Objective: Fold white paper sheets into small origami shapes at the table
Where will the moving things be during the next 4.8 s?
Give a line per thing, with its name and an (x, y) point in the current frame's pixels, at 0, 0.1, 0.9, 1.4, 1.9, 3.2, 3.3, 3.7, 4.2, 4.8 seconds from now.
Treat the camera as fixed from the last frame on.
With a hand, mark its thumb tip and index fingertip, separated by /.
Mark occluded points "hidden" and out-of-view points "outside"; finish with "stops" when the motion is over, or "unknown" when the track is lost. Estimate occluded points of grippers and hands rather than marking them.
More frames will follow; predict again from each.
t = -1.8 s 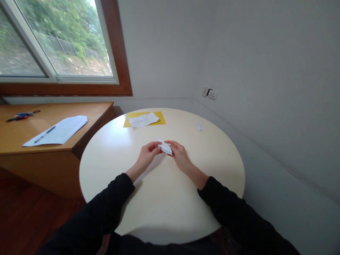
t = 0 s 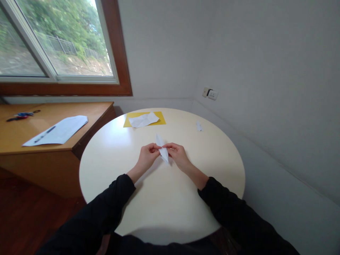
right hand: (165, 149)/(164, 147) (166, 150)/(164, 148) (163, 148)/(162, 146) (165, 149)/(163, 147) (164, 151)/(160, 153) (163, 154)/(159, 155) stops

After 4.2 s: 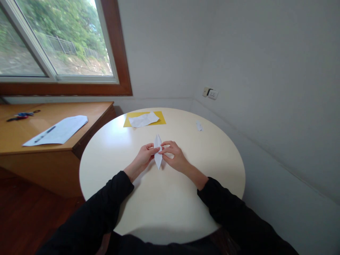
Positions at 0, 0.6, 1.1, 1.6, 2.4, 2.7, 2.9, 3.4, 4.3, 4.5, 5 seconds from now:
left hand: (161, 149)/(158, 150) (161, 149)/(158, 150) (162, 149)/(158, 150) (161, 148)/(158, 149) (162, 147)/(160, 149) (160, 145)/(157, 137) (159, 147)/(161, 138) (163, 149)/(162, 147) stops
right hand: (162, 154)/(159, 155) (162, 154)/(159, 155) (162, 154)/(159, 154) (162, 154)/(159, 153) (163, 153)/(159, 152) (163, 150)/(161, 149) (165, 148)/(163, 146) stops

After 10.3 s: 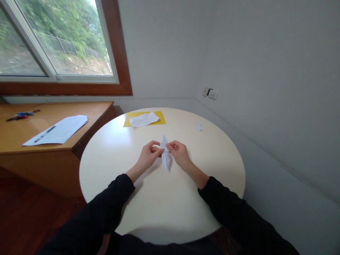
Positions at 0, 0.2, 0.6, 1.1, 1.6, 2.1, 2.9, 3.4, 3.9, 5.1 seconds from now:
right hand: (166, 145)/(168, 148) (166, 145)/(168, 148) (165, 144)/(165, 146) (164, 147)/(165, 144) (165, 145)/(166, 142) (165, 145)/(165, 138) (165, 147)/(165, 147) stops

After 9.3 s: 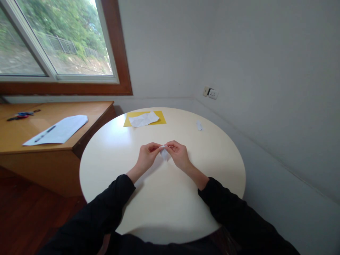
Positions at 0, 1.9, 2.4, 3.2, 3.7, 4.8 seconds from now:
folded white origami paper: (164, 150) (158, 148) (157, 152) (163, 150) (163, 150) (162, 146)
right hand: (164, 147)/(164, 147) (164, 154)/(160, 145) (163, 152)/(161, 146) (167, 147)/(166, 146) (164, 147)/(165, 148) (163, 148)/(165, 146)

